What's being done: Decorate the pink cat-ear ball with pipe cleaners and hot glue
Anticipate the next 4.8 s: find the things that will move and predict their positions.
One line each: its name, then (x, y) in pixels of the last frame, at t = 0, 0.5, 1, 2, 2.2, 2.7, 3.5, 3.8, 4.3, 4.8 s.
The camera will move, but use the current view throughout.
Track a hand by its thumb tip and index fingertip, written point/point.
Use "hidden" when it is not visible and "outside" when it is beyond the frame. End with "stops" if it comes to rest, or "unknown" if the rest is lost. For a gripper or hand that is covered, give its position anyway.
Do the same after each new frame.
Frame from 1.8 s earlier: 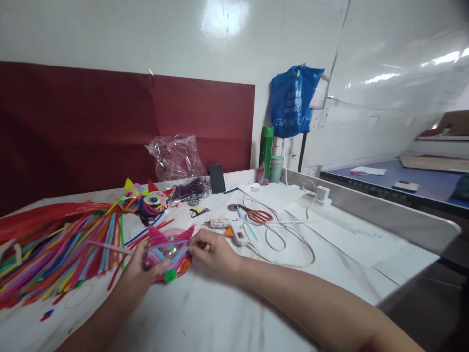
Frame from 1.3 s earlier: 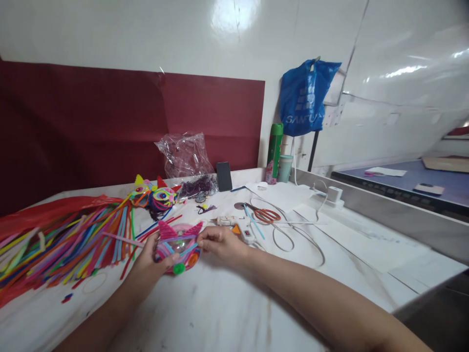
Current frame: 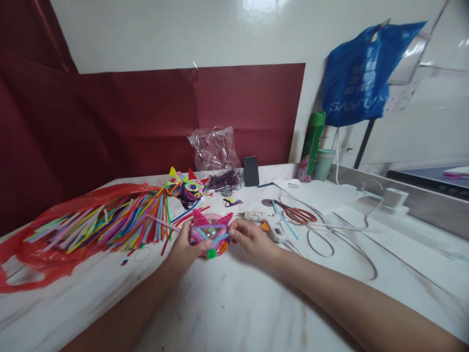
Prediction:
pink cat-ear ball: (210, 236) (211, 233) (206, 229) (204, 228) (205, 230) (207, 233) (207, 234) (206, 231) stops
red-handled scissors: (293, 213) (293, 213) (293, 213) (251, 226) (234, 238) (235, 239) (237, 239) (260, 212) (296, 202) (294, 204)
left hand: (209, 239)/(202, 221) (210, 236)/(203, 218) (207, 228)/(200, 218) (195, 227)/(190, 218) (196, 229)/(189, 220) (202, 233)/(191, 221) (203, 233)/(194, 220) (197, 229)/(190, 219) (196, 227)/(188, 217) unknown
right hand: (227, 231)/(232, 238) (233, 226)/(233, 236) (294, 174)/(290, 181) (239, 228)/(244, 219) (227, 241)/(229, 229) (224, 245)/(230, 233) (225, 239)/(231, 239) (250, 207)/(253, 208) (296, 207)/(299, 202) (294, 207)/(296, 202)

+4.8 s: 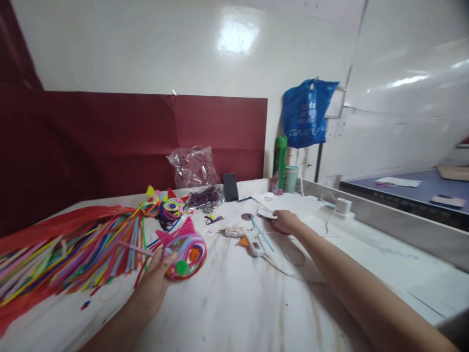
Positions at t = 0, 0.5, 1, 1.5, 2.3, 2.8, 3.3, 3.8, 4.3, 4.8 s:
pink cat-ear ball: (185, 255) (186, 256) (190, 260) (192, 261) (192, 265) (191, 266) (190, 267) (186, 265) stops
light blue pipe cleaner: (262, 234) (262, 234) (262, 234) (262, 234) (262, 234) (262, 234) (262, 234) (262, 234) (253, 217) (247, 211)
right hand: (270, 220)/(272, 216) (201, 252)/(205, 232) (203, 260)/(202, 244) (201, 259)/(204, 245) (202, 267)/(204, 250) (202, 264)/(207, 252) (201, 262)/(206, 252) (249, 217)/(245, 215) (254, 232)/(252, 232) (260, 223)/(254, 219)

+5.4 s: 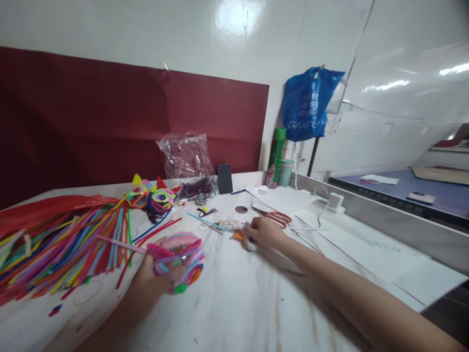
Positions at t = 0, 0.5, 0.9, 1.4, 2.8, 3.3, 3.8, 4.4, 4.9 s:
white hot glue gun: (240, 232) (242, 224) (254, 213) (262, 208) (233, 252) stops
light blue pipe cleaner: (205, 223) (205, 223) (214, 207) (223, 203) (209, 231) stops
right hand: (245, 227)/(252, 233) (247, 231)/(252, 234) (245, 222)/(251, 226) (252, 221)/(248, 216) (232, 264)/(237, 278) (232, 265)/(230, 276) (234, 266)/(232, 274) (234, 266)/(236, 275) (234, 265)/(238, 275)

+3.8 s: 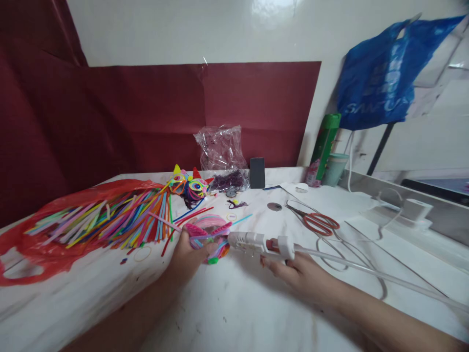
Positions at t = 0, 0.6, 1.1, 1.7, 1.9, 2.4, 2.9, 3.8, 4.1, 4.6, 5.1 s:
white hot glue gun: (266, 245) (267, 245) (267, 244) (266, 245) (267, 244) (267, 244) (266, 247) (277, 234) (280, 231) stops
left hand: (218, 242)/(203, 223) (218, 242)/(203, 223) (218, 241)/(202, 222) (217, 243)/(204, 225) (217, 244)/(205, 228) (217, 243)/(203, 223) (217, 244)/(204, 228) (210, 237)/(200, 225) (208, 235)/(198, 223) (215, 241)/(204, 226) (218, 252)/(205, 228)

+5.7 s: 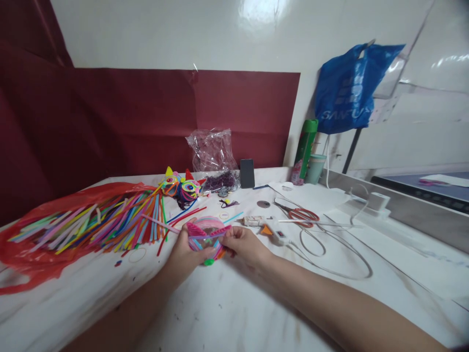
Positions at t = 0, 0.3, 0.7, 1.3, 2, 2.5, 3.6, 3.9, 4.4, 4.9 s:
left hand: (215, 248)/(200, 223) (214, 248)/(200, 221) (215, 247)/(200, 219) (209, 239)/(198, 220) (207, 239)/(202, 220) (199, 233)/(200, 218) (200, 231)/(200, 220) (199, 230)/(201, 219) (204, 234)/(200, 220) (212, 244)/(203, 225)

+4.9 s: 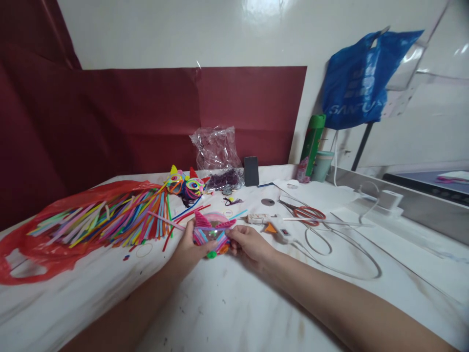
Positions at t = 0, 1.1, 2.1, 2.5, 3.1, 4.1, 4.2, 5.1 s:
pink cat-ear ball: (213, 235) (206, 229) (209, 232) (208, 233) (207, 231) (215, 226) stops
left hand: (216, 240)/(206, 222) (209, 233)/(199, 215) (217, 239)/(204, 221) (218, 240)/(203, 220) (215, 236)/(201, 217) (213, 233)/(202, 219) (214, 234)/(202, 219) (209, 229)/(205, 220)
right hand: (222, 231)/(235, 240) (227, 224)/(230, 238) (230, 240)/(217, 224) (228, 241)/(217, 229) (228, 239)/(219, 225) (224, 235)/(227, 217) stops

